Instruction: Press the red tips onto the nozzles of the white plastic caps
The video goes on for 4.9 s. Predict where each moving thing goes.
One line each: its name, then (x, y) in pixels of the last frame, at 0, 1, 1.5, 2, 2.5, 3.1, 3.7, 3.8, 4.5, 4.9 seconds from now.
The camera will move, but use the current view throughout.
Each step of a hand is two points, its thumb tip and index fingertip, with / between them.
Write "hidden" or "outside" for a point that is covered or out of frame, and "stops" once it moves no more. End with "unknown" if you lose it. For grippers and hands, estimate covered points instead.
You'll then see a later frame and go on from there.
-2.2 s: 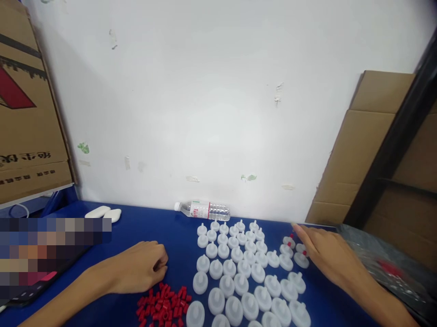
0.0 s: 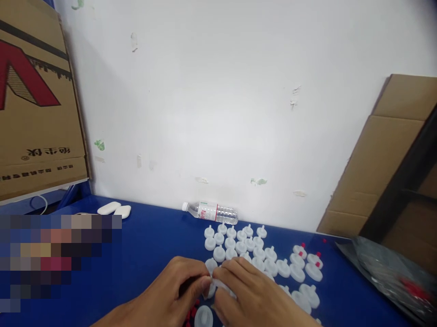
white plastic nozzle cap: (223, 287) (268, 230) (282, 245) (284, 248) (287, 253) stops
small red tip: (208, 280) (258, 231) (268, 236) (278, 241) (289, 246) stops
white plastic nozzle cap: hidden hidden hidden hidden (235, 268) (234, 284) (271, 224) (277, 230) hidden hidden
small red tip: hidden hidden hidden hidden (223, 263) (219, 275) (265, 215) (270, 220) hidden hidden
right hand: (225, 285)/(226, 304) (264, 231)/(260, 232) (272, 236)/(278, 234) (261, 226)/(256, 225) (225, 278)/(229, 276) (232, 285)/(232, 310) (262, 226)/(260, 225) (267, 223)/(271, 234) (255, 233)/(246, 232) (255, 236)/(247, 231)

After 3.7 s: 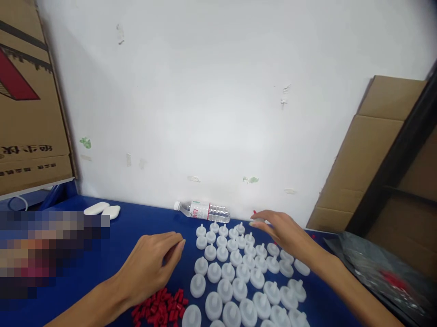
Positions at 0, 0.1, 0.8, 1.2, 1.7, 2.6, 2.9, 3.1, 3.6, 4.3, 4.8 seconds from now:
white plastic nozzle cap: (260, 222) (267, 227) hidden hidden hidden (271, 238) stops
small red tip: (255, 213) (260, 218) hidden hidden hidden (273, 231) stops
white plastic nozzle cap: (240, 229) (240, 229) (240, 229) (240, 229) (247, 229) (229, 250) (213, 267) (212, 267) (213, 270) (208, 280) (206, 287)
small red tip: hidden hidden hidden hidden hidden (194, 244) (202, 258) (202, 261) (202, 261) hidden hidden
left hand: (183, 242)/(174, 263) (183, 243)/(175, 262) (185, 291)/(185, 294) (187, 289)/(185, 292) (185, 276)/(182, 283) (195, 242)/(198, 243) (203, 257)/(205, 261) (204, 261)/(205, 265) (203, 259)/(204, 262) (200, 270)/(196, 293) (205, 276)/(196, 303)
right hand: (252, 224)/(251, 222) (258, 221)/(262, 231) (246, 231)/(238, 230) (245, 234)/(239, 229) (247, 233)/(241, 228) (227, 253)/(221, 244) (210, 282)/(205, 269) (209, 283)/(207, 275) (215, 279)/(210, 283) (212, 281)/(209, 293) (211, 284)/(207, 306)

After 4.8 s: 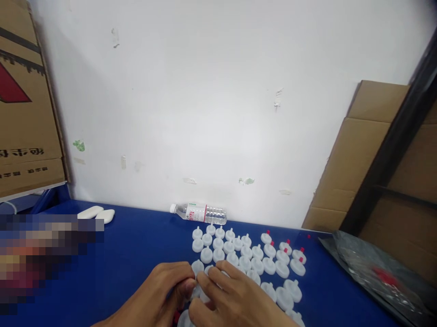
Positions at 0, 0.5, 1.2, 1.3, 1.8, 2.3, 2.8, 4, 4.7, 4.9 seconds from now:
white plastic nozzle cap: (201, 291) (243, 224) (250, 234) stops
small red tip: hidden (234, 215) hidden hidden hidden hidden hidden (253, 228) stops
white plastic nozzle cap: hidden hidden hidden hidden (255, 238) (249, 230) (248, 225) (210, 267) (209, 278) (209, 279)
small red tip: hidden hidden hidden hidden hidden hidden hidden (198, 261) (194, 274) (196, 272)
left hand: (199, 279)/(191, 308) (192, 268)/(191, 286) (186, 272)/(190, 239) (187, 277)/(189, 240) (187, 271)/(188, 278) (178, 298)/(181, 299) (181, 298)/(185, 299) (197, 263)/(201, 265) (194, 272)/(193, 299) (196, 272)/(196, 297)
right hand: (206, 287)/(202, 310) (248, 229)/(235, 226) (251, 224)/(253, 237) (252, 222)/(253, 235) (249, 233)/(247, 235) (249, 227)/(248, 232) (249, 227)/(243, 227) (206, 277)/(199, 260) (212, 287)/(203, 284) (212, 281)/(199, 276)

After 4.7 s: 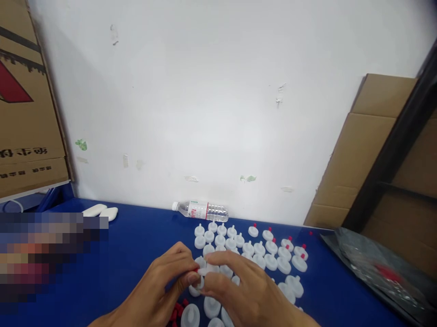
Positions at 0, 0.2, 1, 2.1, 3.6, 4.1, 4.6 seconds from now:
white plastic nozzle cap: (211, 274) (211, 275) (252, 235) (249, 239) stops
small red tip: (197, 270) (198, 268) (251, 229) (250, 232) stops
white plastic nozzle cap: hidden hidden hidden (260, 238) (213, 274) (227, 263) (265, 240)
small red tip: hidden hidden hidden hidden (200, 269) (215, 266) (265, 232)
left hand: (196, 269)/(195, 294) (198, 269)/(199, 292) (178, 292)/(179, 294) (180, 268)/(181, 275) (196, 265)/(200, 275) (190, 271)/(196, 287) (190, 298)/(190, 306)
right hand: (215, 283)/(205, 280) (214, 277)/(202, 272) (249, 230)/(253, 230) (259, 242)/(258, 234) (205, 286)/(200, 254) (222, 255)/(215, 253) (264, 235)/(264, 237)

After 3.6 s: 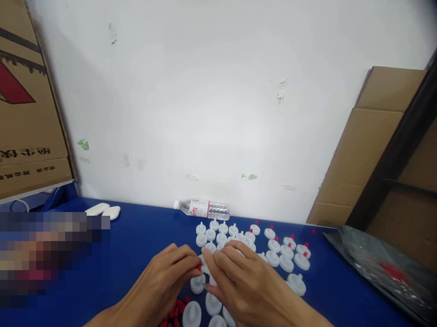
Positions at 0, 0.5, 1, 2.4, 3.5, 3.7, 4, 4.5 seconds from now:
white plastic nozzle cap: (212, 272) (227, 261) (266, 238) hidden (261, 243) stops
small red tip: (199, 267) (215, 264) (266, 230) hidden (263, 236) stops
white plastic nozzle cap: (272, 259) (272, 259) (272, 259) (258, 242) (228, 304) (229, 300) (231, 295) (232, 288)
small red tip: hidden hidden hidden hidden (210, 301) (209, 304) (210, 309) (215, 290)
left hand: (196, 264)/(200, 273) (191, 269)/(196, 285) (191, 296)/(190, 303) (191, 253)/(203, 257) (206, 305)/(213, 308) (210, 310)/(216, 302) (210, 303)/(214, 317) (202, 298)/(215, 292)
right hand: (205, 284)/(200, 252) (222, 253)/(215, 251) (265, 233)/(265, 235) (260, 247)/(263, 243) (226, 317)/(229, 301) unknown

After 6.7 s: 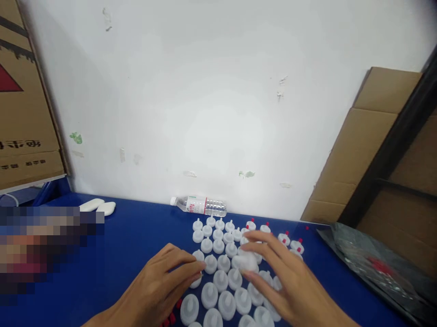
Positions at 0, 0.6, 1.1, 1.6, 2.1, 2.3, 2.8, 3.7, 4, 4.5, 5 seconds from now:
white plastic nozzle cap: (247, 263) (222, 299) (268, 262) (293, 241) (282, 258) stops
small red tip: hidden (205, 293) (257, 256) (291, 231) (288, 245) (287, 251) stops
white plastic nozzle cap: (292, 281) (292, 281) (292, 281) (292, 281) (292, 281) (292, 281) (291, 258) (228, 294) (229, 300) (232, 291) (235, 283)
small red tip: hidden hidden hidden hidden hidden hidden hidden (209, 283) (210, 289) (214, 287) (218, 286)
left hand: (194, 272)/(208, 267) (204, 287)/(210, 290) unknown
right hand: (249, 272)/(243, 249) (219, 321)/(216, 282) unknown

